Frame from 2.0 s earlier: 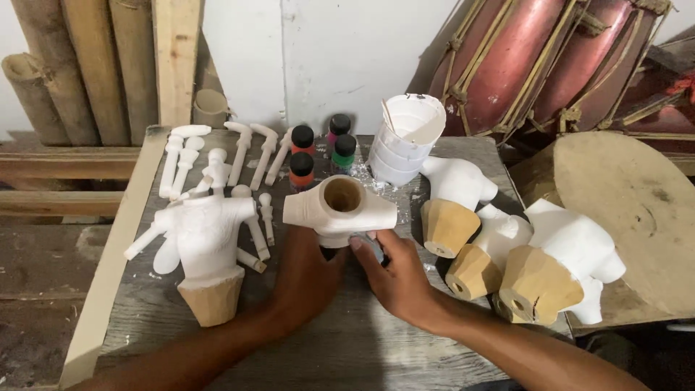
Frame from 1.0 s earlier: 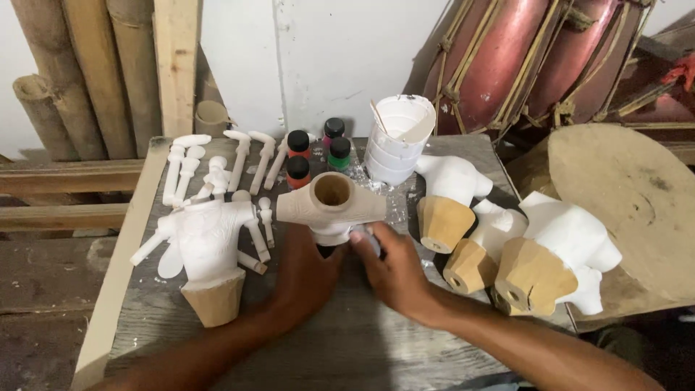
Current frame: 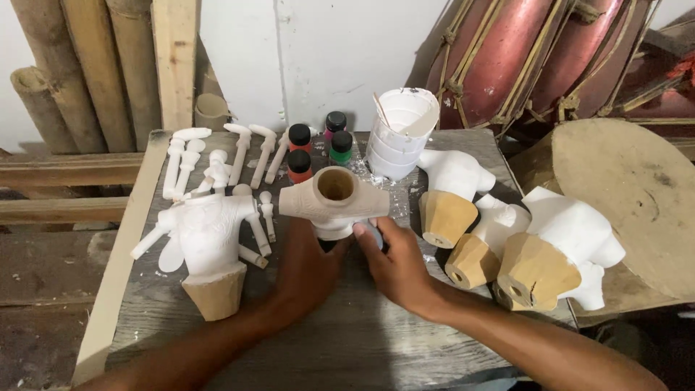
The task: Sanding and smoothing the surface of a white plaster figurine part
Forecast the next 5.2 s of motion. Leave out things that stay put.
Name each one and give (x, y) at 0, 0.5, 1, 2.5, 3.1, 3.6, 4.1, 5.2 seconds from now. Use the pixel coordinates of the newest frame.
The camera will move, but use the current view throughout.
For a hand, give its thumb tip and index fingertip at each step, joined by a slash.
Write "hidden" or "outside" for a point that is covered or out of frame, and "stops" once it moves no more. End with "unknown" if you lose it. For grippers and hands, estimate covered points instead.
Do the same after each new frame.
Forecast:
white carved figurine torso: (335, 204) (333, 204) (334, 202) (338, 204) (334, 207) (344, 204) (308, 198) (277, 167)
small gray sandpaper piece: (371, 234) (372, 232) (373, 233) (374, 235) (403, 241) (393, 251) (376, 239) (351, 249)
left hand: (350, 223)/(328, 218) (354, 224)/(330, 217) (355, 225)/(330, 217) (359, 232)/(324, 191) (353, 236)/(323, 195) (353, 241)/(319, 196) (348, 222)/(282, 175) (328, 202)/(249, 140)
right hand: (358, 228)/(364, 243) (360, 225)/(366, 238) (360, 228)/(367, 243) (365, 229)/(364, 234) (395, 234)/(393, 228) (389, 245)/(387, 237) (375, 240)/(368, 226) (363, 252)/(360, 242)

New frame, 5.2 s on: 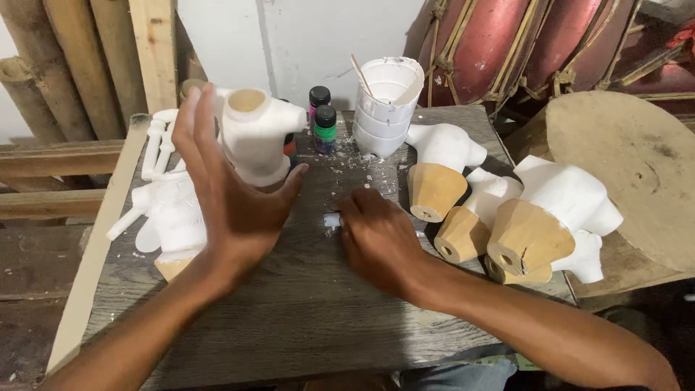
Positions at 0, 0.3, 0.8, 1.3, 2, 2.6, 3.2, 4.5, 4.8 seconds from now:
large smooth white figurine torso: (549, 214) (549, 214) (549, 214) (549, 214) (549, 214) (549, 214) (549, 214) (471, 175) (356, 202)
small gray sandpaper piece: (332, 220) (332, 222) (333, 221) (335, 220) (342, 222) (347, 226) (345, 224) (352, 221) hidden
left hand: (303, 165)/(206, 89) (291, 149)/(227, 94) (291, 145)/(242, 103) (317, 181)/(295, 156) (340, 216)/(345, 212) (341, 227)/(344, 220) (339, 227)/(337, 226) (352, 240)/(349, 213) (326, 233)/(347, 187)
right hand: (345, 223)/(342, 213) (342, 223)/(339, 208) (340, 224)/(340, 212) (341, 226)/(344, 212) (346, 222)/(353, 209) (365, 241)/(364, 217) (474, 261)/(501, 189) (420, 240)/(430, 212) (347, 292)/(350, 261)

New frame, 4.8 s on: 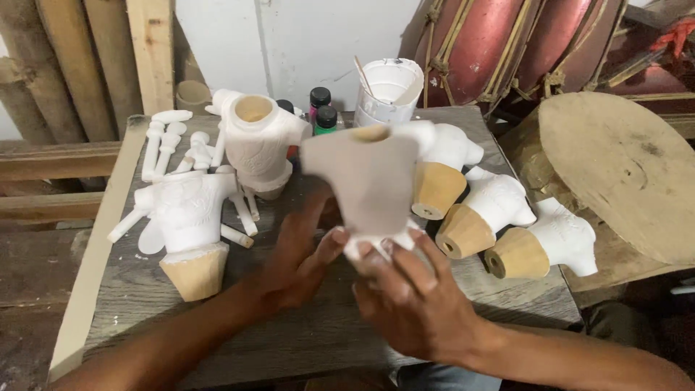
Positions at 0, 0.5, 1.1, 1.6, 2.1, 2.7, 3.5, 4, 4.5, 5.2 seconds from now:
large smooth white figurine torso: (367, 198) (304, 187) (310, 197) (326, 189) (325, 190) (326, 180) (330, 199) (328, 183) stops
small gray sandpaper piece: hidden hidden hidden (375, 207) (379, 200) (379, 204) (383, 215) (383, 199) (385, 196) (399, 194)
left hand: (340, 228)/(357, 184) (344, 235)/(302, 214) (347, 231)/(313, 184) (362, 222)/(319, 171) (359, 225)/(327, 184) (360, 219)/(345, 178) (357, 217)/(330, 165) (364, 227)/(315, 171) (363, 222)/(326, 168) (360, 221)/(325, 158)
right hand: (356, 287)/(360, 257) (384, 267)/(379, 252) (380, 229)/(370, 203) (386, 212)/(375, 192) (388, 214)/(374, 171) (383, 223)/(377, 176) (382, 230)/(378, 190) (387, 214)/(378, 178) (392, 208)/(375, 181) (393, 190)/(389, 188)

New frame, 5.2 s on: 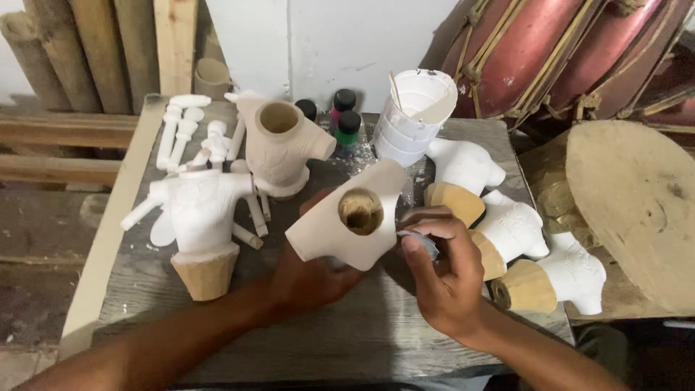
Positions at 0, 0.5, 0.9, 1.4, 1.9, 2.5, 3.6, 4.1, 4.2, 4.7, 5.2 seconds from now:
large smooth white figurine torso: (350, 222) (346, 222) (350, 215) (372, 241) (370, 249) (354, 215) (358, 213) (347, 217) (347, 219) (354, 220) (354, 220)
small gray sandpaper piece: (419, 243) (379, 242) (400, 223) (443, 230) (430, 252) (414, 228) (412, 211) (425, 231) (435, 237) (450, 241) (438, 310)
left hand: (374, 255)/(346, 188) (369, 255)/(366, 216) (374, 249)/(366, 212) (368, 287)/(356, 205) (369, 283)/(369, 213) (370, 249)/(360, 208) (368, 249)/(363, 207) (379, 258)/(305, 168) (380, 271)/(292, 166) (398, 333)/(359, 320) (400, 331)/(400, 328)
right hand: (414, 240)/(410, 233) (370, 254)/(386, 247) (380, 244)/(405, 232) (455, 234)/(458, 222) (425, 252)/(435, 237) (403, 228)/(411, 204) (428, 211)/(425, 205) (437, 198)/(430, 176) (447, 192)/(428, 178) (451, 221)/(440, 196) (451, 309)/(419, 302)

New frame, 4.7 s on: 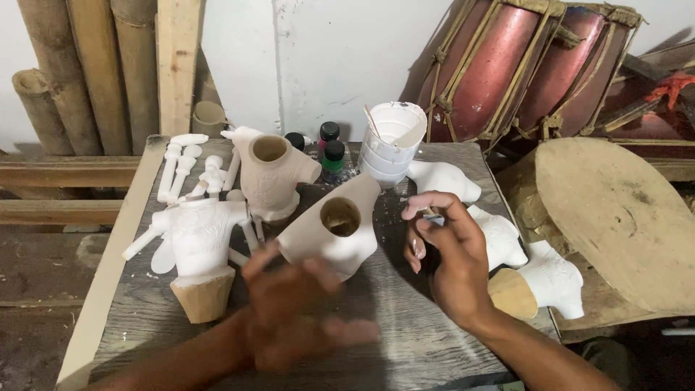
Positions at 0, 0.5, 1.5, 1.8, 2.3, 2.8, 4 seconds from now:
small gray sandpaper piece: (424, 245) (411, 303) (388, 263) (391, 263) (381, 280) (365, 305) (371, 294)
left hand: (381, 332)/(343, 317) (380, 325)/(379, 322) (349, 302)/(357, 290) (345, 282)/(360, 269) (379, 301)/(353, 266) (368, 321)/(356, 270) (358, 292)/(360, 282)
right hand: (423, 228)/(411, 206) (421, 300)/(394, 297) (392, 275)/(400, 226) (396, 271)/(398, 252) (383, 309)/(395, 278) (379, 346)/(371, 311) (378, 301)/(382, 286)

